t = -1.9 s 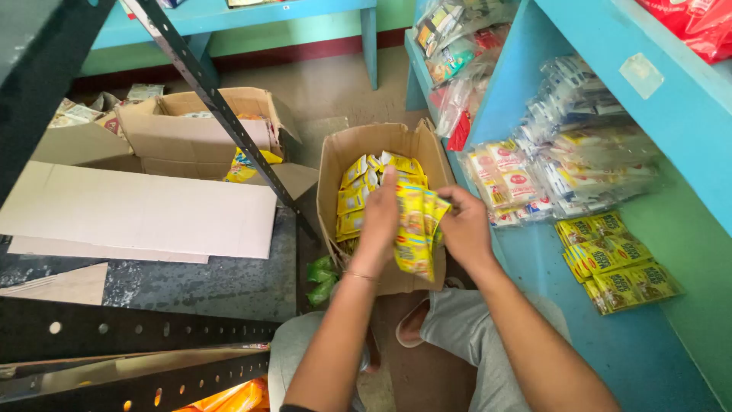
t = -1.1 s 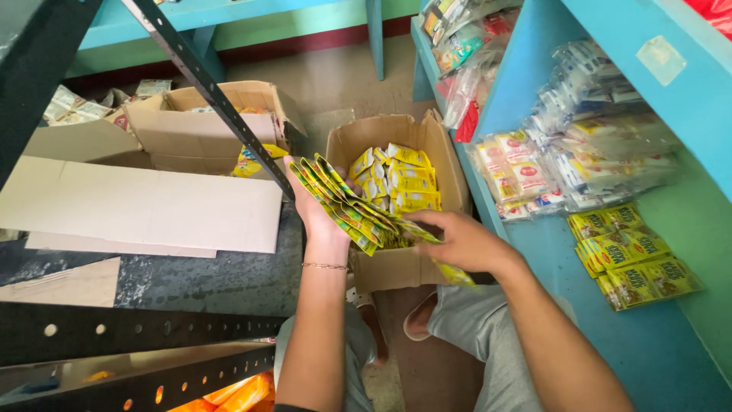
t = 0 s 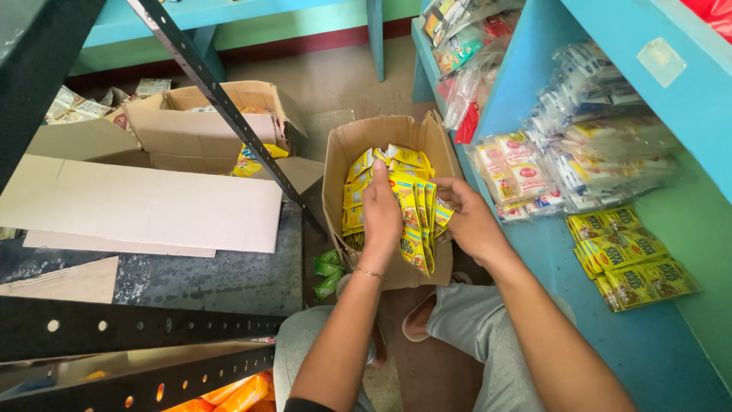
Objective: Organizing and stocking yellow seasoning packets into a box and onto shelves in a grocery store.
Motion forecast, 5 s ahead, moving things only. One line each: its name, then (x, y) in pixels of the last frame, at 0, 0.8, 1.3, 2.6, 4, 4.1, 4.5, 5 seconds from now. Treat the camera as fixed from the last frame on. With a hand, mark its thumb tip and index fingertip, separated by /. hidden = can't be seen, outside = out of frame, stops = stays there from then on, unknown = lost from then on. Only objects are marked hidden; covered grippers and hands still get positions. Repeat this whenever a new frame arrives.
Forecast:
folded strip of yellow seasoning sachets: (417, 217) (421, 215) (411, 201) hidden (679, 356) (681, 358) (684, 349) (690, 338)
left hand: (377, 164)/(411, 180) (389, 166)/(411, 181) (368, 168)/(389, 171) (634, 236)/(633, 216) (676, 341)/(700, 341) (684, 340)/(707, 339) (713, 346)/(724, 340) (677, 341)/(687, 337)
right hand: (429, 208)/(430, 183) (455, 196)/(457, 169) (401, 239)/(417, 184) (615, 353)/(594, 354) (646, 325)/(645, 334) (642, 326)/(640, 335) (625, 325)/(623, 332) (633, 323)/(633, 331)

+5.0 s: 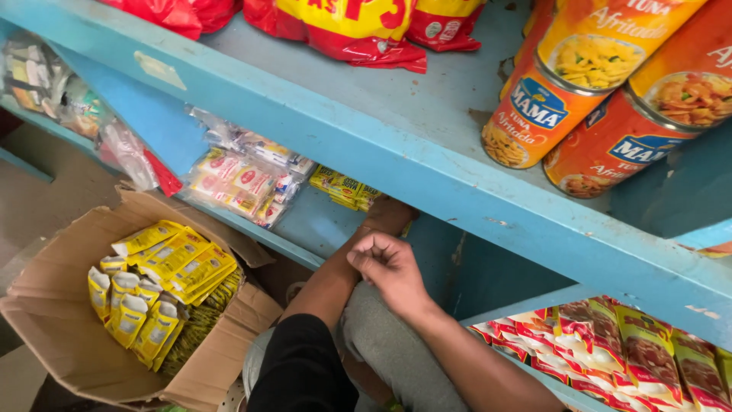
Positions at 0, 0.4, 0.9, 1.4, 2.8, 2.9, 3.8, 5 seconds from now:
bunch of yellow seasoning sachets: hidden hidden hidden hidden (149, 287) (151, 279) (130, 275) (93, 264)
left hand: (412, 215)/(415, 207) (331, 228)/(332, 217) (166, 351)/(139, 349) (141, 341)/(132, 334) (100, 301)/(97, 287) (109, 299)/(103, 278) (81, 302)/(100, 282) (51, 311)/(41, 319)
right hand: (352, 257)/(357, 262) (283, 279)/(281, 277) (201, 284)/(201, 274) (229, 317)/(231, 302) (145, 269)/(129, 257) (144, 298)/(121, 270) (127, 283)/(114, 276) (191, 317)/(202, 312)

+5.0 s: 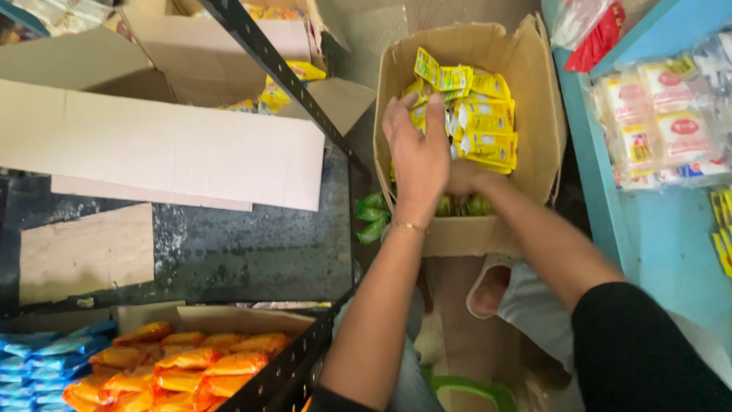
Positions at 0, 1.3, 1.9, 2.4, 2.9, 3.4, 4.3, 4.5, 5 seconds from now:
long strip of yellow seasoning sachets: hidden (498, 131) (552, 171) (555, 155) (474, 124) (493, 148) (538, 139) (497, 112) (484, 110)
left hand: (436, 104)/(410, 96) (521, 171)/(518, 157) (530, 132)/(516, 121) (587, 193)/(558, 139) (477, 80)/(481, 65) (424, 83)/(403, 54) (562, 155)/(515, 115) (527, 120)/(507, 92) (505, 116)/(478, 83)
right hand: (435, 181)/(441, 184) (541, 159)/(558, 120) (591, 145)/(566, 129) (582, 138)/(574, 129) (512, 217)/(498, 183) (617, 190)/(590, 125) (603, 147)/(623, 119) (576, 155)/(584, 120) (515, 176)/(518, 128)

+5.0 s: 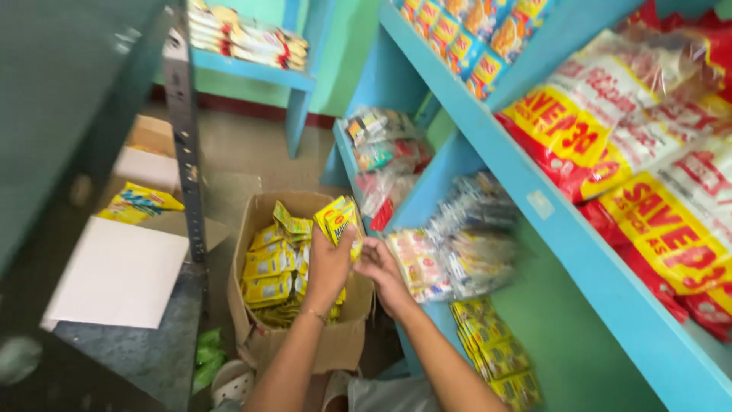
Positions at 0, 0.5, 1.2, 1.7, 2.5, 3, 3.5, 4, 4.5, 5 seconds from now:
long strip of yellow seasoning sachets: (341, 224) (336, 226) (326, 234) (370, 232) (379, 244) (382, 248) (352, 240) (389, 249) (340, 235) (357, 233)
left hand: (351, 224)/(338, 210) (339, 219)/(330, 212) (310, 202)/(298, 194) (375, 226)/(365, 210) (374, 251)/(368, 212) (370, 254)/(367, 222) (330, 223)/(317, 206) (398, 246)/(388, 226) (321, 206)/(305, 200) (344, 209)/(319, 204)
right hand: (359, 262)/(359, 238) (345, 291)/(341, 280) (380, 300)/(364, 282) (384, 246)/(383, 236) (379, 262)/(393, 214) (404, 241)/(405, 214) (380, 260)/(378, 253) (402, 240)/(400, 240) (371, 278)/(364, 269) (414, 248)/(406, 236)

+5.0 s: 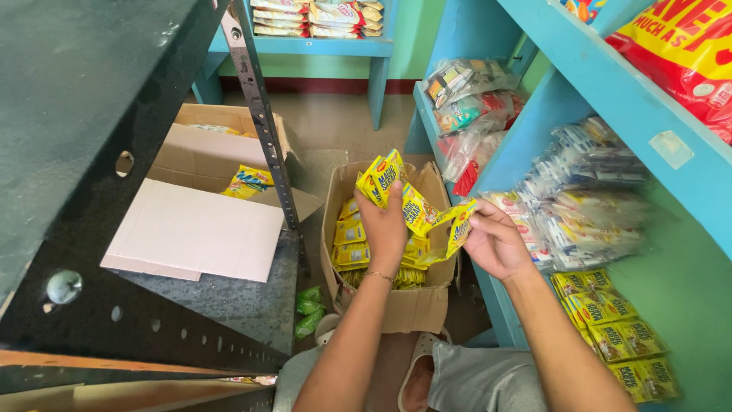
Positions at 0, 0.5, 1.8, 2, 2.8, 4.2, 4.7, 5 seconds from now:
long strip of yellow seasoning sachets: (412, 206) (447, 211) (446, 219) (445, 224) (438, 231) (429, 221) (421, 215) (422, 211)
left hand: (397, 182)/(372, 178) (451, 227)/(431, 194) (443, 228)/(437, 206) (448, 223)/(437, 206) (444, 205)/(422, 196) (393, 193)/(412, 193) (376, 192)/(402, 185) (379, 192)/(403, 184)
right hand: (474, 219)/(464, 207) (459, 222)/(472, 217) (467, 209)/(470, 197) (461, 210)/(465, 198) (447, 218)/(442, 202) (467, 215)/(460, 206) (420, 244)/(438, 195) (420, 238)/(438, 200)

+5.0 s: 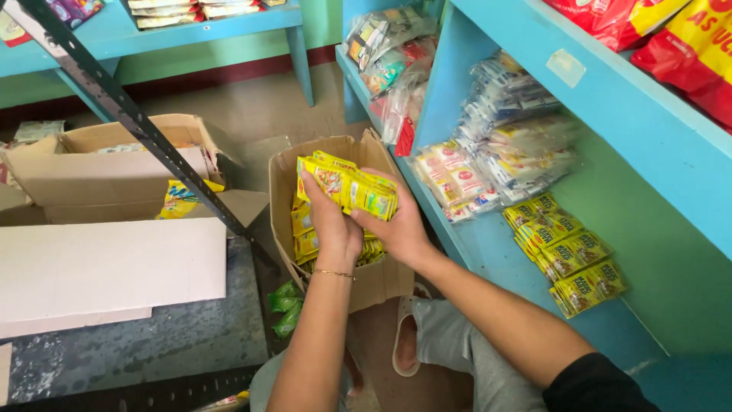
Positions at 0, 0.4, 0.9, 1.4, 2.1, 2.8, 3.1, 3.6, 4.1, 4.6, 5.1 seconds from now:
long strip of yellow seasoning sachets: (349, 187) (353, 183) (382, 211) (410, 192) (500, 219) (491, 226) (488, 223) (497, 222) stops
left hand: (302, 176)/(329, 161) (304, 166)/(333, 156) (361, 175)/(399, 182) (375, 184)/(394, 199) (322, 174)/(348, 180) (299, 171)/(327, 175) (286, 170)/(315, 171) (271, 168)/(296, 168) (252, 160)/(275, 159) (280, 168)/(302, 171) (299, 167)/(320, 172)
right hand: (353, 214)/(364, 170) (400, 182)/(382, 160) (407, 209)/(377, 182) (424, 194)/(417, 160) (503, 212)/(515, 212) (487, 232)/(500, 253) (473, 227)/(485, 228) (381, 240)/(384, 227) (350, 254)/(356, 249) (354, 257)/(356, 253) (342, 247)/(349, 242)

